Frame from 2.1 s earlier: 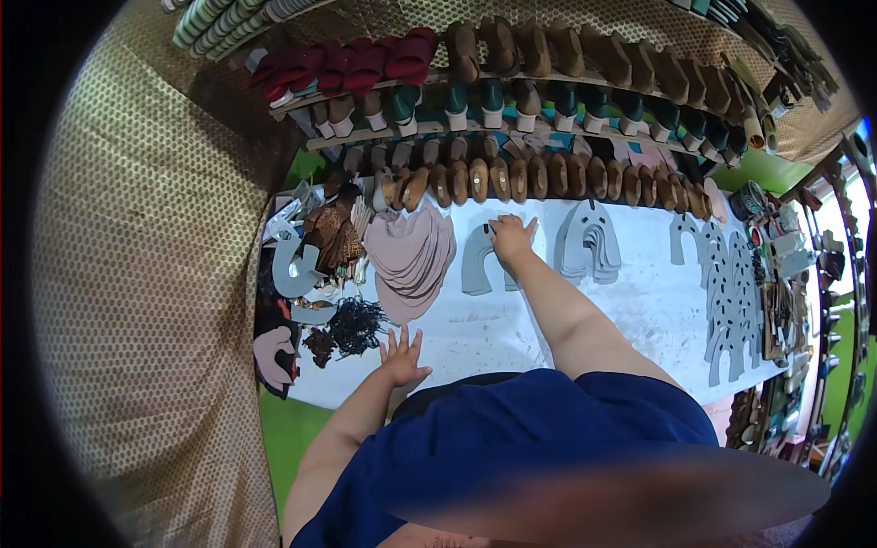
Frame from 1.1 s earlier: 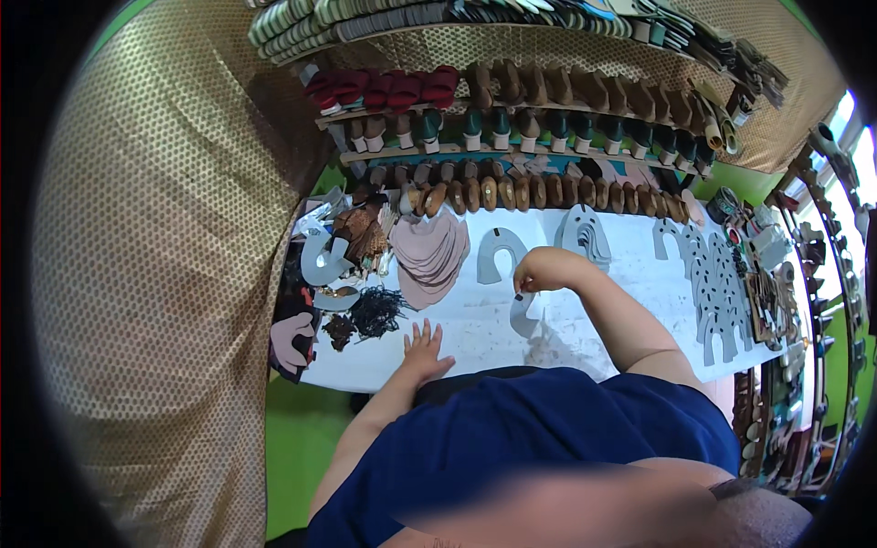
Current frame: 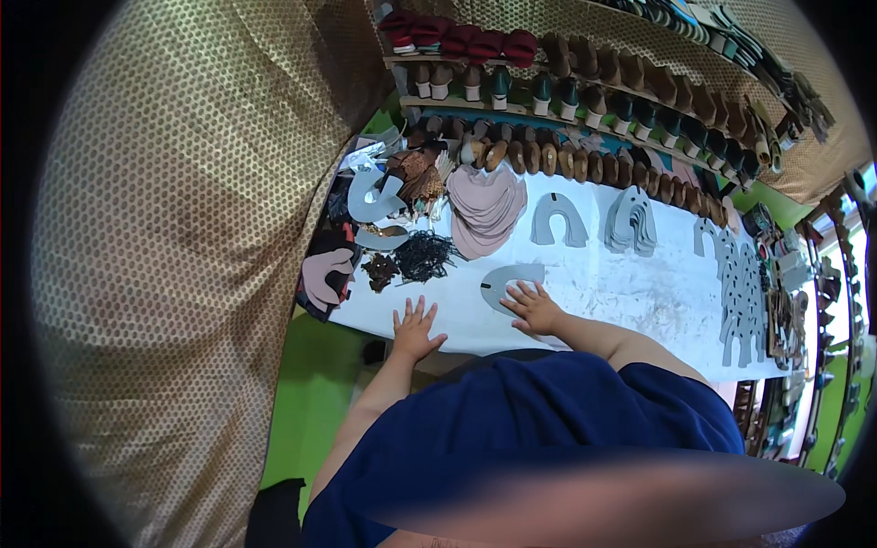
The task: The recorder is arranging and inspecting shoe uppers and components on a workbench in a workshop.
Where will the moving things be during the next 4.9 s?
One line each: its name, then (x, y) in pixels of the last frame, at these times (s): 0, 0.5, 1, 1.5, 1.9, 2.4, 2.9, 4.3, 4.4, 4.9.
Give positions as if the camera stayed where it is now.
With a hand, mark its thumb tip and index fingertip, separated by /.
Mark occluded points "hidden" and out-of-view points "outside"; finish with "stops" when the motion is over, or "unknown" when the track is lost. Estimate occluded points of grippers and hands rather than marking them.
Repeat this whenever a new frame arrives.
small black tab: hidden hidden (383, 286) (424, 271) (468, 255) (500, 272) (499, 281) (501, 280) (501, 280) hidden
left hand: (444, 338)/(432, 304) (382, 293)/(376, 283) (389, 287)/(385, 285) (420, 260)/(420, 258) (461, 258)/(464, 257) (488, 292)/(483, 283) (478, 337)/(459, 298) (482, 313)/(470, 288) (485, 303)/(475, 290) (492, 288)/(491, 289)
right hand: (514, 324)/(503, 300) (540, 317)/(539, 293) (546, 319)/(550, 298) (509, 294)/(509, 269) (471, 264)/(472, 262) (504, 278)/(505, 274) (505, 279)/(502, 276) (511, 296)/(500, 286) stops

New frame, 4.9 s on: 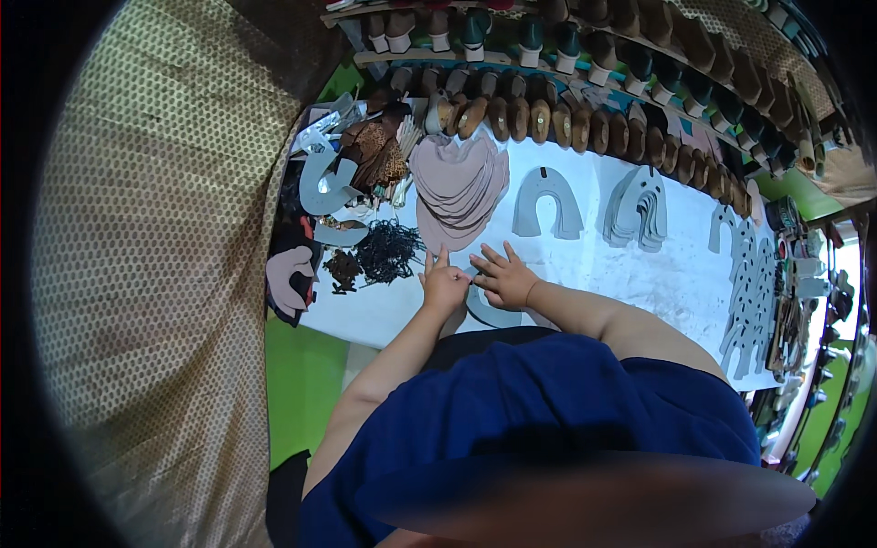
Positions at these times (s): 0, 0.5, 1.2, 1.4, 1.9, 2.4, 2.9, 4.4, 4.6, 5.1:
right hand: (489, 294)/(478, 281) (489, 297)/(477, 282) (494, 291)/(491, 279) (490, 288)/(496, 279) (491, 285)/(495, 278) (492, 278)/(483, 264) (479, 283)/(480, 280) stops

